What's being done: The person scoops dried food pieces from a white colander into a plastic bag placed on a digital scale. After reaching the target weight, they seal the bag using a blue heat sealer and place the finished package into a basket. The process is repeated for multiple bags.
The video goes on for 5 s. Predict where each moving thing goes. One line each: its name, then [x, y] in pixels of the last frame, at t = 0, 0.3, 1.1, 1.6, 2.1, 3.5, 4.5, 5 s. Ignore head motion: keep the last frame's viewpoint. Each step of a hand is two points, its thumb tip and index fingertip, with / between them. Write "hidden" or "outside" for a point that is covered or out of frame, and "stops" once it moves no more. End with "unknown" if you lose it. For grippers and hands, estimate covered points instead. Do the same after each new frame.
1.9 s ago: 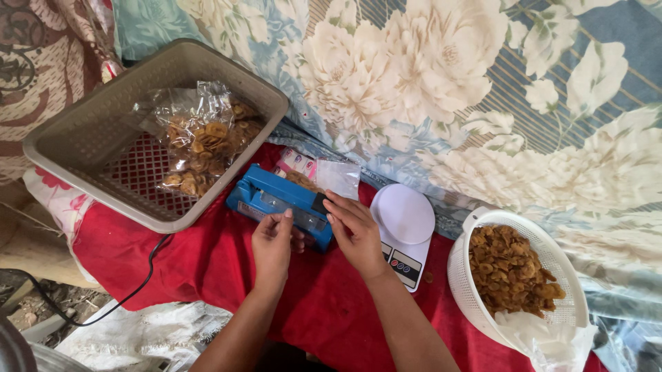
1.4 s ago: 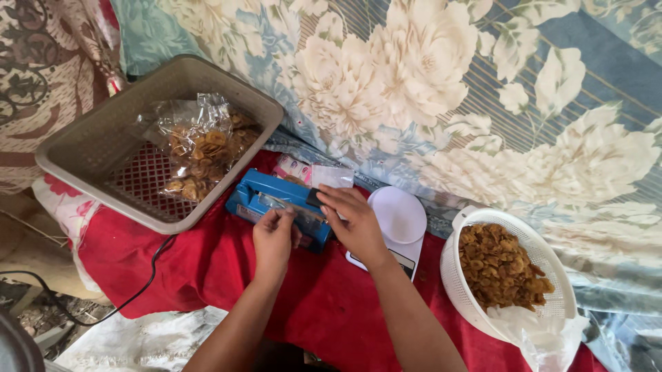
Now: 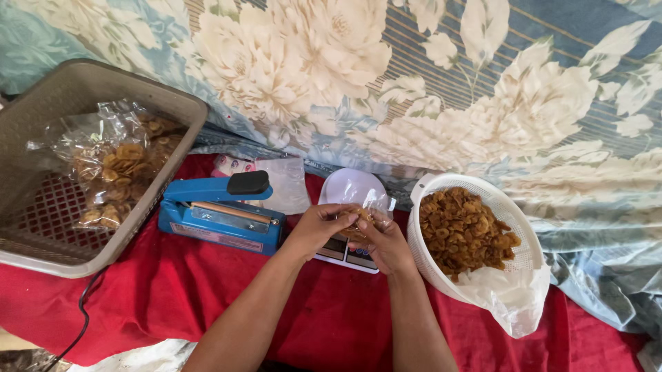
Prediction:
filled clear bag of dried food: [364, 217] [363, 216] [124, 131] [124, 131] [124, 131] [124, 131] hidden hidden
small clear plastic bag: hidden hidden hidden hidden [309, 218] [383, 219] [418, 226] [419, 229]
left hand: [353, 216]/[359, 210] [356, 221]/[361, 210] [77, 99]/[16, 83] [215, 208]/[210, 191] [324, 253]/[330, 239] [378, 209]/[375, 203] [404, 229]/[412, 223] [422, 234]/[421, 220]
right hand: [363, 221]/[356, 210] [364, 226]/[358, 217] [312, 238]/[307, 225] [303, 215]/[294, 210] [293, 221]/[294, 211] [401, 210]/[409, 205] [461, 255]/[453, 240] [436, 230]/[429, 223]

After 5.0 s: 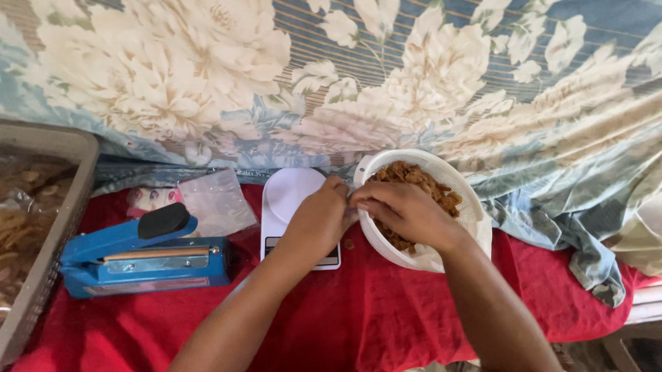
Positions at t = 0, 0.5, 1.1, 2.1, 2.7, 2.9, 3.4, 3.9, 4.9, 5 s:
left hand: [354, 214]/[349, 200] [355, 217]/[353, 187] [361, 221]/[362, 195] [359, 225]/[359, 196] [358, 222]/[356, 193] [353, 218]/[352, 187] [353, 218]/[348, 184] [352, 218]/[346, 184] [356, 223]/[353, 198] [356, 220]/[352, 195]
right hand: [364, 206]/[356, 201] [418, 179]/[416, 170] [400, 203]/[392, 193] [440, 179]/[439, 175] [389, 195]/[381, 181] [385, 210]/[378, 184] [429, 201]/[421, 190] [423, 195]/[415, 188] [375, 203]/[366, 189] [388, 202]/[383, 193]

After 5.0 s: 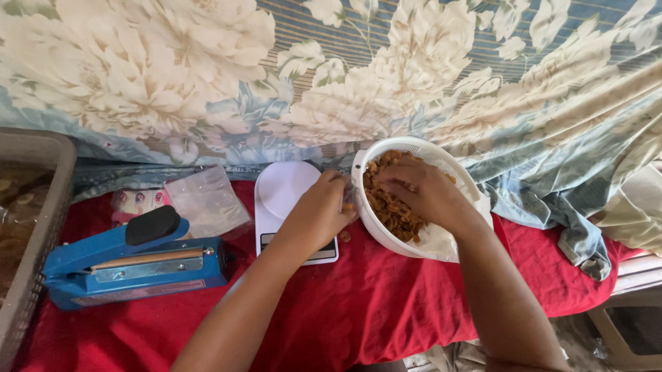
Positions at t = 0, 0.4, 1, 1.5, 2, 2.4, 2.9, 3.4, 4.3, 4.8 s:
white paper liner: [438, 242] [438, 242] [438, 242] [438, 242] [438, 242] [438, 242] [438, 242] [438, 242] [438, 242] [459, 240]
left hand: [355, 209]/[349, 184] [352, 214]/[349, 186] [362, 208]/[358, 186] [361, 195]/[357, 190] [348, 196]/[352, 183] [346, 190]/[344, 182] [333, 196]/[343, 181] stops
right hand: [386, 189]/[380, 180] [412, 207]/[407, 203] [385, 192]/[375, 179] [369, 195]/[364, 181] [376, 192]/[371, 176] [369, 193]/[365, 183] [415, 208]/[414, 195] [428, 186]/[422, 175] [419, 185]/[428, 176] [437, 199]/[441, 192]

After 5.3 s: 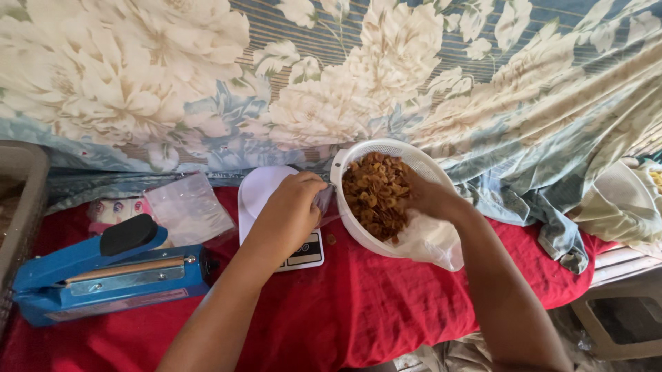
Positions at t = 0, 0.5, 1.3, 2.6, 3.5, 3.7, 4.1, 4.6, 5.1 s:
white paper liner: [430, 240] [415, 225] [444, 250] [422, 246] stops
right hand: [396, 210]/[399, 179] [420, 200]/[418, 185] [418, 230]/[426, 237] [390, 184]/[387, 171] [399, 185]/[409, 178] [383, 198]/[407, 175] [401, 200]/[398, 188] [392, 198]/[385, 193] [390, 176]/[388, 171]

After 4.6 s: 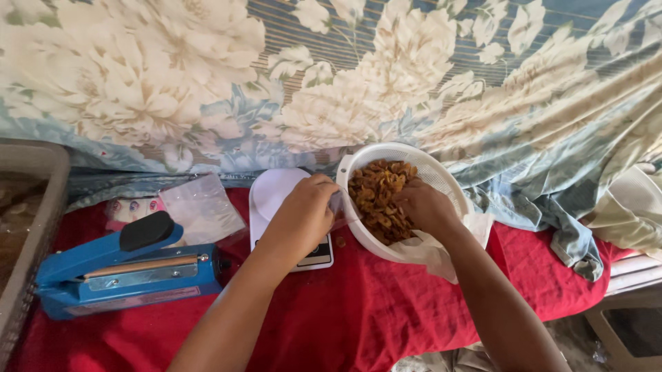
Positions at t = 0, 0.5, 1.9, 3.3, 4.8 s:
right hand: [401, 202]/[394, 197] [400, 179]/[397, 174] [401, 163]/[398, 154] [400, 181]/[405, 181] [409, 175]/[407, 168]

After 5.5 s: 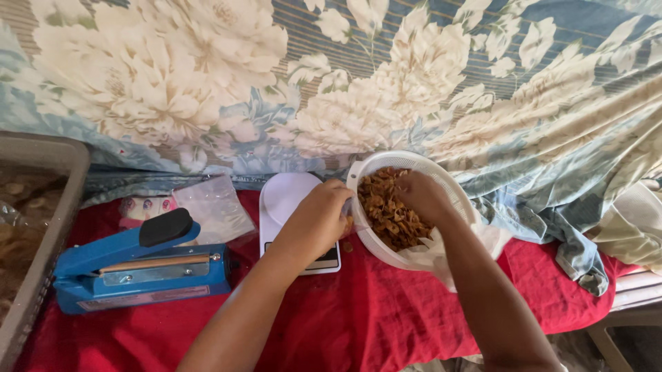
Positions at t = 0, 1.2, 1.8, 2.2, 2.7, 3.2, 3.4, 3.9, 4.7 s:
right hand: [402, 186]/[400, 189] [406, 190]/[398, 181] [397, 204]/[395, 197] [379, 202]/[373, 191] [391, 246]/[415, 202] [415, 184]/[420, 170] [401, 212]/[397, 201] [425, 201]/[423, 197] [406, 192]/[406, 180]

